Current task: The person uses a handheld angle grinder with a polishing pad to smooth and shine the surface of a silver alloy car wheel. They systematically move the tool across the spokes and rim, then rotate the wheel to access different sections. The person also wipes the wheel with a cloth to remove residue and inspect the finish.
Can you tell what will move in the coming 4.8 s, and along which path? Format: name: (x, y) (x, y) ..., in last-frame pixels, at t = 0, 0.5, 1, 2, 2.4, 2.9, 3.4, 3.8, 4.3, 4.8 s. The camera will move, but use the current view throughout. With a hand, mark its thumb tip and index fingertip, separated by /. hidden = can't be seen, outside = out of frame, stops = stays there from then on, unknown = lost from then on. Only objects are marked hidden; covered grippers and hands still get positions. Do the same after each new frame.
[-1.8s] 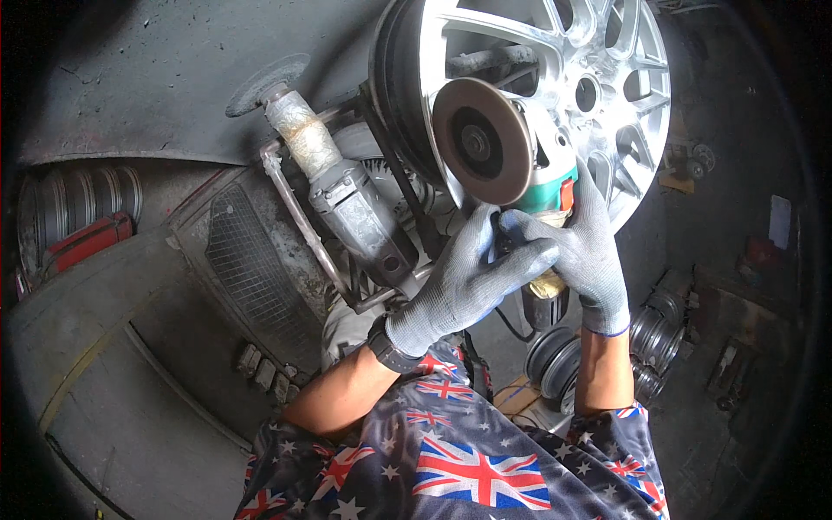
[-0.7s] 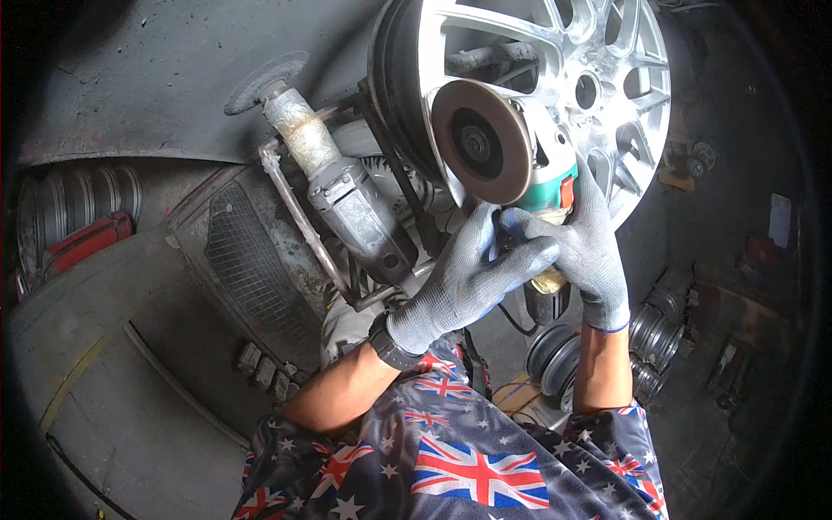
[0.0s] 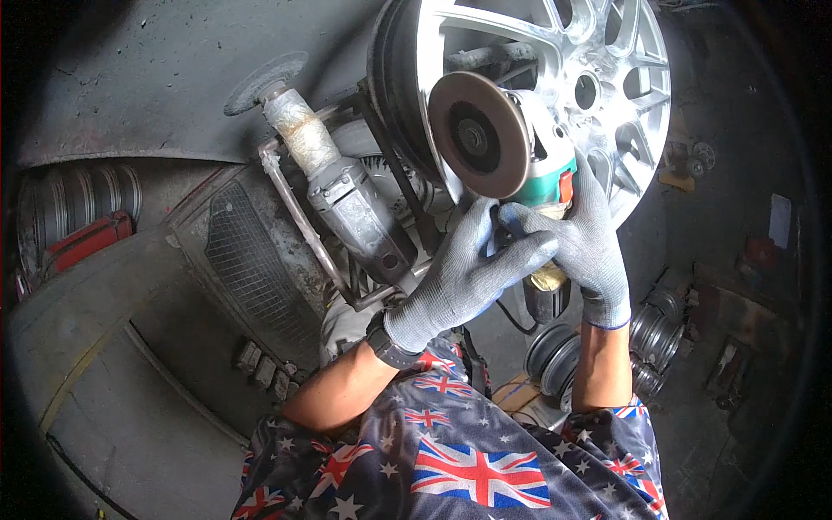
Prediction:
green angle grinder with sanding disc: (539, 196) (539, 201) (541, 196) (542, 213) (542, 196) (549, 230) (590, 311) (568, 327) (536, 309) (522, 320)
left hand: (544, 249)/(532, 216) (543, 254)/(535, 215) (544, 249)/(534, 217) (546, 264)/(537, 228) (545, 254)/(531, 196) (551, 282)/(545, 244) (514, 273)/(522, 258) (411, 172)/(386, 147) (363, 90)/(342, 91) (386, 183)/(367, 167)
right hand: (511, 216)/(541, 143) (510, 221)/(542, 148) (511, 217)/(545, 143) (516, 230)/(543, 158) (513, 220)/(544, 144) (524, 248)/(550, 174) (609, 309)/(582, 282) (580, 321)/(563, 311) (544, 308)/(531, 298) (524, 317)/(530, 305)

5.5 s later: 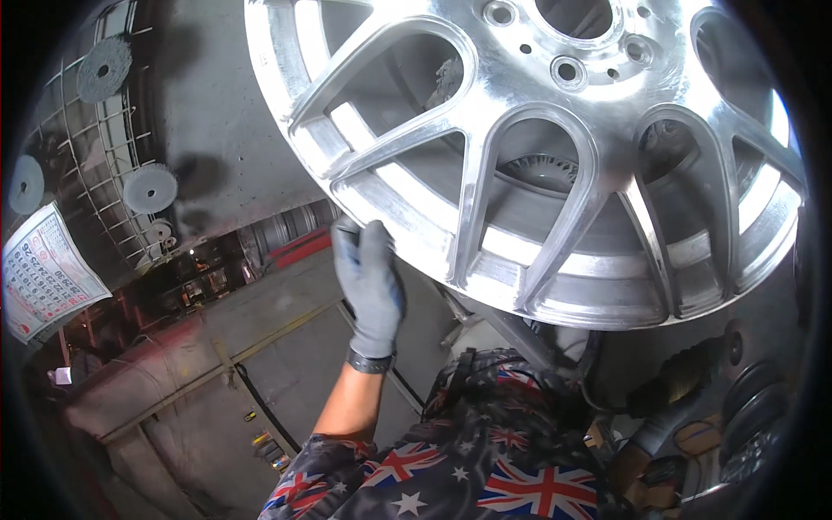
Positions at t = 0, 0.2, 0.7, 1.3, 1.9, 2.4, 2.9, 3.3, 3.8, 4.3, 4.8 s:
green angle grinder with sanding disc: (689, 370) (693, 378) (652, 480) outside hidden hidden hidden hidden hidden hidden hidden
silver multi-spoke alloy wheel: (562, 52) (562, 52) (562, 52) (562, 52) (562, 52) outside (586, 20) (602, 28) (599, 25) (587, 45) (593, 52)
left hand: (375, 225)/(373, 213) (442, 266)/(447, 254) (530, 486)/(568, 442) outside/(538, 509) outside/(679, 496) (505, 250)/(477, 238) (500, 255)/(487, 242) (502, 258)/(488, 243) (490, 251)/(474, 235) (483, 262)/(460, 241) (397, 220)/(393, 220)
right hand: (699, 385)/(697, 353) (701, 390)/(697, 363) (672, 493)/(673, 457) outside unknown

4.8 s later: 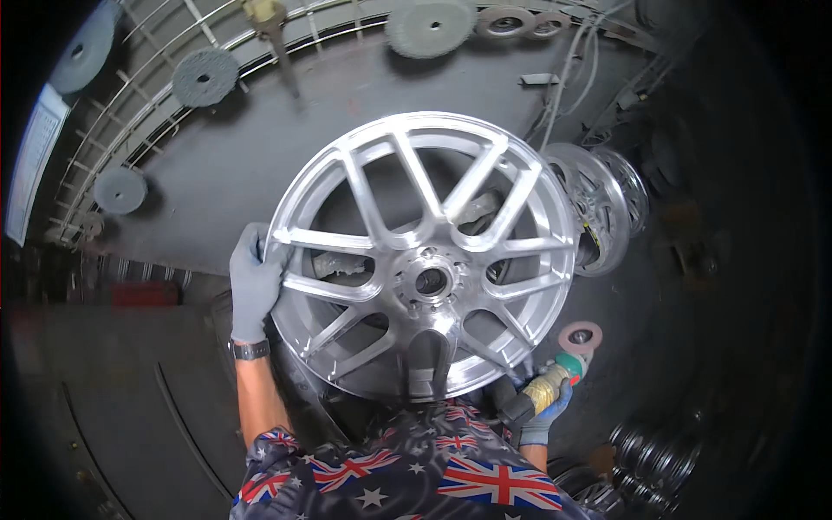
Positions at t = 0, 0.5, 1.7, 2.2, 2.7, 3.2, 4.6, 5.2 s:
green angle grinder with sanding disc: (550, 382) (608, 358) (414, 301) (368, 280) (443, 238) (389, 275) (416, 253) (375, 265)
left hand: (283, 249)/(279, 243) (373, 318)/(351, 296) (420, 345)/(420, 298) (394, 313)/(388, 263) (442, 280)/(449, 241) (408, 306)/(404, 260) (420, 284)/(423, 239) (391, 295)/(396, 261)
right hand: (573, 381)/(557, 362) (634, 369)/(612, 331) (416, 357)/(434, 270) (382, 325)/(379, 234) (416, 299)/(471, 221) (394, 319)/(411, 222) (406, 302)/(439, 220) (388, 308)/(399, 215)

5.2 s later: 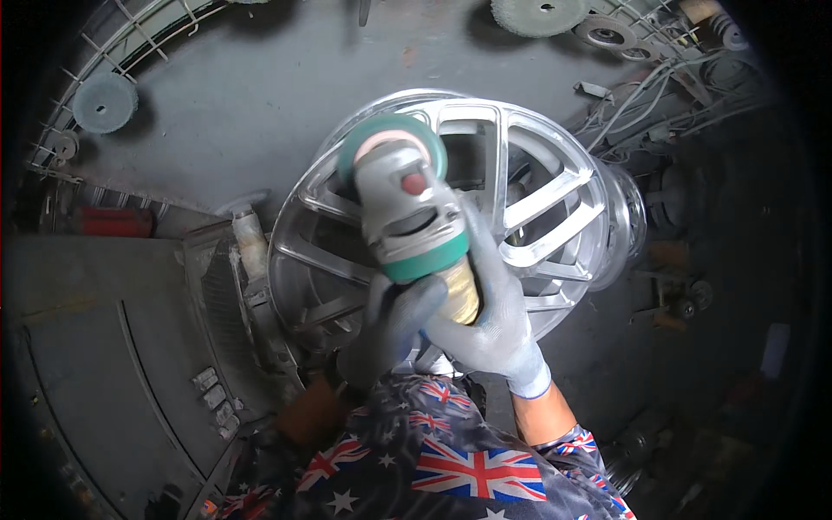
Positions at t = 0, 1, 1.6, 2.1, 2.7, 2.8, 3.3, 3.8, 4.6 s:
green angle grinder with sanding disc: (426, 250) (596, 291) (590, 418) (575, 461) (567, 467) (572, 463) (606, 431) (624, 375) (697, 231)
left hand: (441, 289)/(447, 248) (580, 287)/(575, 261) (517, 433)/(510, 393) (441, 285)/(409, 249) (415, 328)/(393, 300) (421, 325)/(400, 296) (432, 149)/(405, 92) (428, 159)/(416, 101) (403, 229)/(362, 212)
right hand: (434, 304)/(473, 196) (549, 296)/(573, 257) (585, 390)/(572, 367) (573, 445)/(569, 429) (571, 460)/(566, 444) (576, 457)/(572, 440) (616, 425)/(610, 410) (633, 363)/(623, 350) (691, 228)/(687, 210)

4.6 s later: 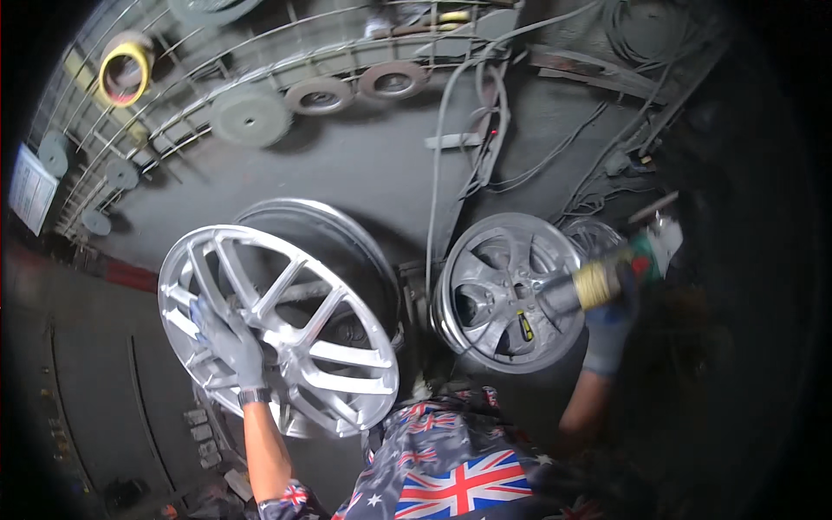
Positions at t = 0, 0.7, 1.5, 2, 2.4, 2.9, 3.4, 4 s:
green angle grinder with sanding disc: (611, 276) (568, 106) (556, 119) stops
silver multi-spoke alloy wheel: (286, 331) (286, 331) (286, 331) (286, 331) (276, 338) (285, 320) (304, 291) (282, 322)
left hand: (225, 311)/(198, 298) (231, 318)/(203, 314) (229, 317)/(201, 312) (224, 320)/(199, 317) (226, 318)/(203, 316) (245, 301)/(214, 297) (311, 409)/(283, 392) outside
right hand: (622, 273)/(617, 248) (570, 99)/(574, 89) (557, 112)/(561, 97) (455, 222)/(449, 204) (354, 307)/(337, 274) (376, 269)/(372, 254) (417, 355)/(428, 334) (274, 364)/(271, 346)

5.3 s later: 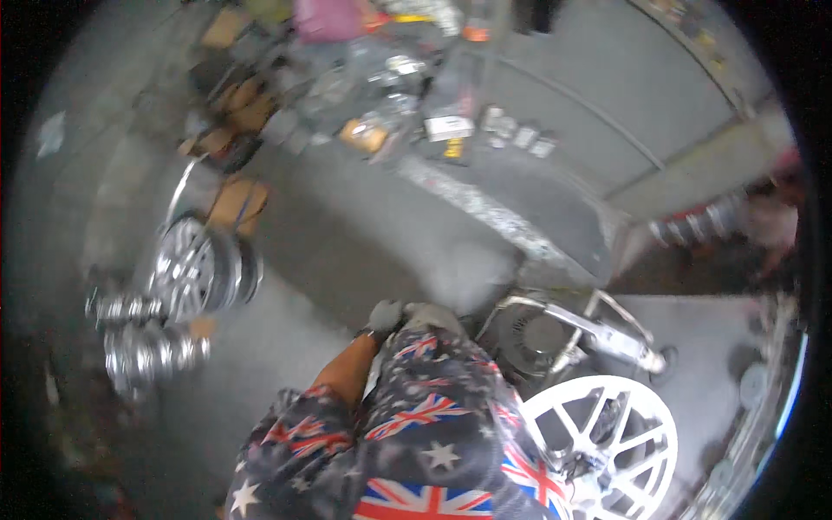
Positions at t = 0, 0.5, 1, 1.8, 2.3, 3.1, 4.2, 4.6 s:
silver multi-spoke alloy wheel: (598, 461) (571, 475) (559, 489) (444, 483) (433, 474) (457, 453) (528, 479) (529, 483)
left hand: (403, 311)/(399, 310) (373, 249)/(371, 257) (603, 326)/(612, 317) (492, 518)/(513, 498) (427, 501)/(445, 484) (425, 360)/(413, 327) (437, 443)/(450, 451) (458, 512)/(485, 504)
right hand: (598, 439)/(602, 439) (592, 493)/(589, 490) (514, 510)/(535, 487) (373, 498)/(393, 485) (337, 494)/(355, 485) (417, 505)/(430, 496) outside outside

